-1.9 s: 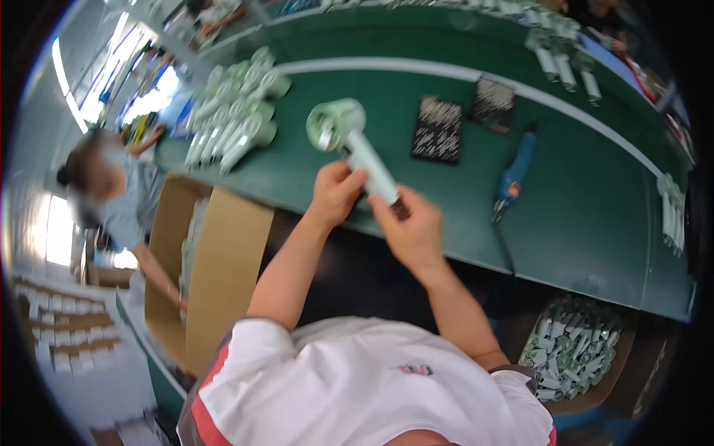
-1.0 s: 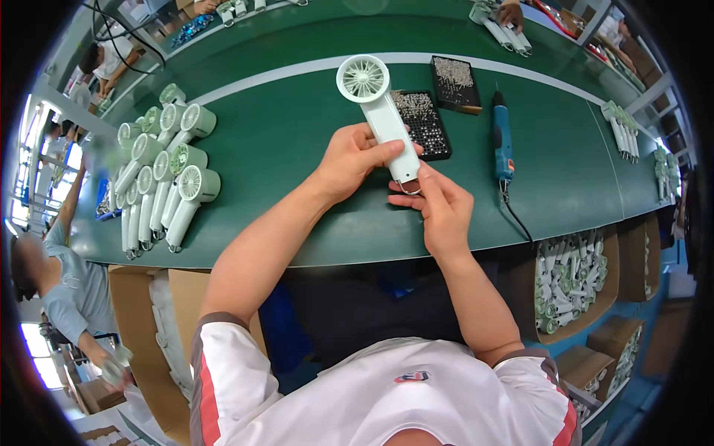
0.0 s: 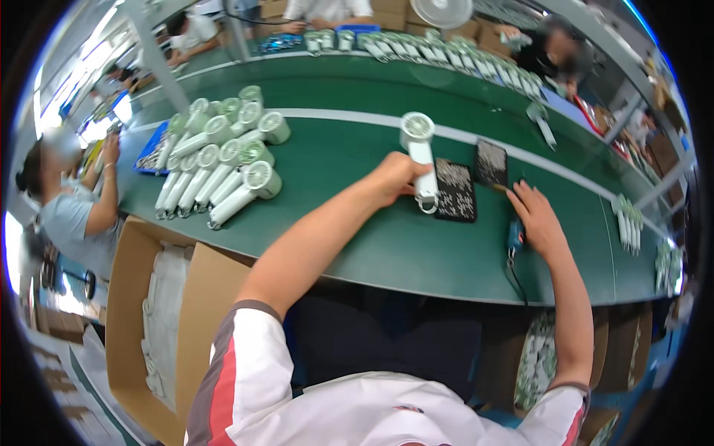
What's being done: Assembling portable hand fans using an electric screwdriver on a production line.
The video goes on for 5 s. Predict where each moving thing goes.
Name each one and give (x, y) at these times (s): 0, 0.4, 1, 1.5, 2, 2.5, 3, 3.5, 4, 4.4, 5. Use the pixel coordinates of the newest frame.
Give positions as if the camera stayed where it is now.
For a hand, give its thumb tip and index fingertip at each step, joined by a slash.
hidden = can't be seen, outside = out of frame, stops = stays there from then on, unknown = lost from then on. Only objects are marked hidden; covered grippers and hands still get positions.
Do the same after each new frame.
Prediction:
white and mint handheld fan: (421, 156) (421, 162) (416, 171) (416, 174) (416, 173) (420, 174) (417, 174) (419, 174) (419, 174) (416, 172) (411, 156)
teal electric screwdriver: (517, 226) (523, 221) (544, 135) (520, 151) (518, 153) (510, 149) (512, 148) (514, 162) (493, 162) (492, 153) (478, 153)
left hand: (430, 166)/(430, 168) (429, 173)/(430, 176) (425, 181)/(424, 188) (426, 186)/(424, 194) (428, 184)/(425, 193) (432, 185)/(429, 194) (428, 184)/(424, 192) (430, 184)/(427, 194) (430, 186)/(426, 194) (426, 186)/(426, 193) (415, 190)/(417, 192)
right hand: (525, 213)/(512, 192) (524, 220)/(520, 193) (548, 105)/(532, 107) (515, 136)/(504, 135) (515, 129)/(503, 135) (521, 148)/(506, 159) (499, 133)/(493, 134) (532, 140)/(504, 131) (496, 147)/(470, 138) (456, 154)/(453, 150) (436, 153)/(439, 159)

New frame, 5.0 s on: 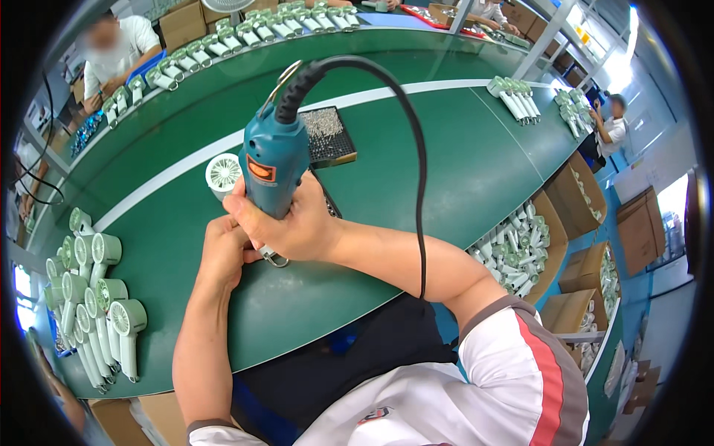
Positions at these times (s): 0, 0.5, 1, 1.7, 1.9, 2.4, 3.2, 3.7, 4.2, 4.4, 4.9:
white and mint handheld fan: (231, 192) (248, 190) (236, 178) (223, 173) (233, 179) (276, 206) (304, 250) (315, 272) (313, 281) (323, 270) (323, 270)
teal electric screwdriver: (272, 173) (412, 136) (422, 146) (416, 141) stops
black perforated screw tray: (330, 203) (330, 203) (330, 203) (284, 182) (284, 188) stops
left hand: (257, 225)/(259, 226) (266, 200)/(267, 205) (261, 197)/(250, 204) (249, 199)/(231, 198) (252, 207)/(227, 202) (281, 225)/(258, 216) (288, 278)/(265, 186) (289, 282)/(269, 219) (287, 292)/(285, 242) (282, 280)/(283, 231) (270, 238)/(272, 235)
right hand: (228, 202)/(238, 203) (400, 130)/(407, 116) (427, 129)/(412, 115) (292, 216)/(312, 151) (264, 160)/(274, 117) (286, 146)/(277, 154) (266, 198)/(276, 235) (275, 223)/(298, 238) (289, 268)/(297, 228) (303, 252)/(309, 215) (294, 253)/(318, 225)

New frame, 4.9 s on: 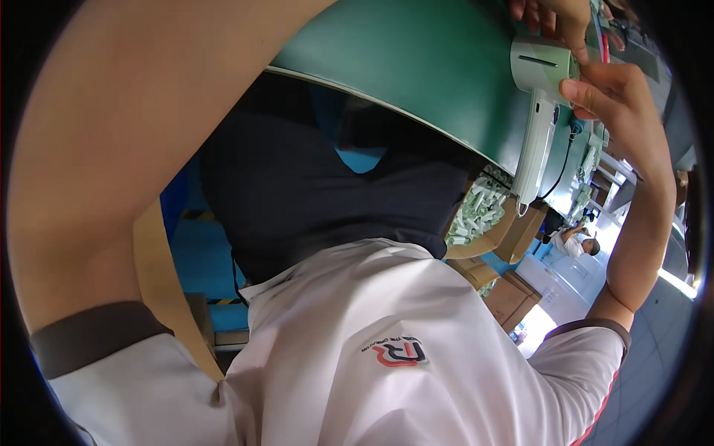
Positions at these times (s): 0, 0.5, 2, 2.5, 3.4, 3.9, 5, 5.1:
white and mint handheld fan: (542, 111) (539, 115) (552, 129) (551, 123) (515, 95) (512, 91) (530, 111) (530, 112)
teal electric screwdriver: (578, 123) (578, 123) (578, 123) (578, 123) (578, 123) (562, 101) (646, 104) (644, 103)
left hand: (572, 46)/(555, 35) (575, 63)/(559, 40) (522, 87)/(550, 39) (532, 92)/(566, 48) (520, 71)/(548, 44) (515, 64)/(544, 43) (530, 85)/(553, 55) (530, 86)/(553, 56)
right hand: (558, 77)/(569, 85) (557, 80)/(567, 89) (590, 100)/(610, 82) (575, 90)/(590, 70) (559, 82)/(565, 78) (571, 105)/(577, 84) (664, 98)/(650, 78) (663, 97)/(648, 79)

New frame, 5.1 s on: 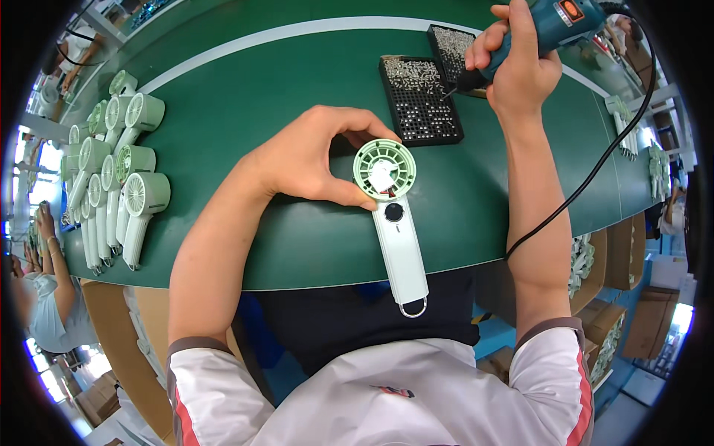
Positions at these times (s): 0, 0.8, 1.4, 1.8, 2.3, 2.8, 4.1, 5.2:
teal electric screwdriver: (527, 40) (509, 33) (524, 39) (560, 59) (499, 75) (468, 80) (552, 55) (482, 27)
right hand: (518, 0)/(497, 10) (487, 0)/(476, 22) (504, 0)/(486, 15) (579, 11)/outside outside/(431, 14) (448, 21)/(386, 39) (550, 15)/(504, 5) outside/(433, 11)

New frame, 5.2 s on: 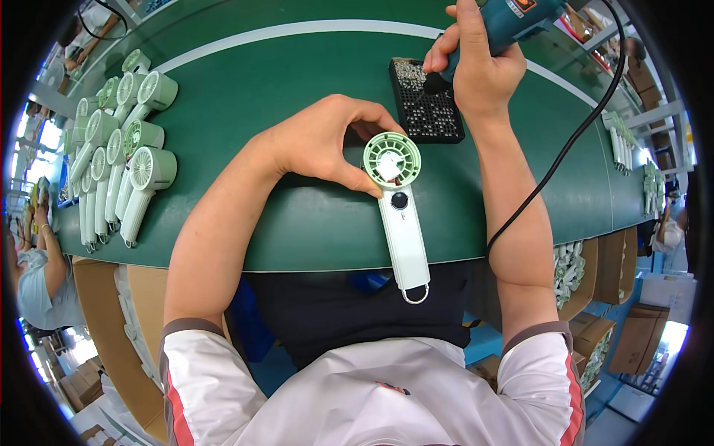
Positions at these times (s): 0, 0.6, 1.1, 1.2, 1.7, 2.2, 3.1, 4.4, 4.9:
teal electric screwdriver: (489, 36) (481, 27) (527, 41) (541, 49) (535, 79) (486, 62) (560, 55) (499, 38) (560, 65)
right hand: (460, 0)/(446, 19) outside/(439, 19) outside (544, 7)/outside (541, 45)/(460, 21) (450, 33)/(413, 34) (558, 18)/(520, 8) (470, 9)/(461, 25) (573, 29)/(528, 16)

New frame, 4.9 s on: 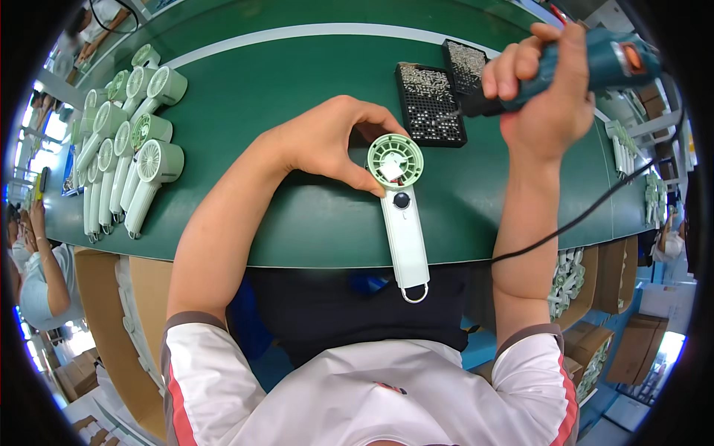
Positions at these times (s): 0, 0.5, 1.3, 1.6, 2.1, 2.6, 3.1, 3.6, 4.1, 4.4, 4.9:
white and mint handheld fan: (402, 210) (403, 210) (403, 210) (404, 211) (394, 204) (401, 192) (408, 187) (417, 178) (474, 157) (472, 157) (373, 165)
teal electric screwdriver: (560, 72) (539, 93) (504, 83) (497, 81) (484, 58) (612, 156) (508, 141) (532, 155) stops
left hand: (379, 191)/(404, 142) (379, 193)/(404, 144) (380, 192)/(405, 143) (378, 192)/(405, 142) (367, 187)/(393, 144) (376, 184)/(404, 135) (383, 176)/(408, 131) (387, 160)/(401, 119) (418, 178)/(424, 70) (419, 173)/(420, 68) (403, 144)/(381, 55)
right hand: (573, 37)/(530, 25) (572, 51)/(504, 34) (469, 60)/(441, 72) (420, 80)/(422, 93) (396, 81)/(403, 102) (574, 117)/(584, 104) (517, 134)/(507, 110) (434, 240)/(457, 194) (507, 217)/(524, 177) (499, 226)/(524, 182) (366, 257)/(358, 245)

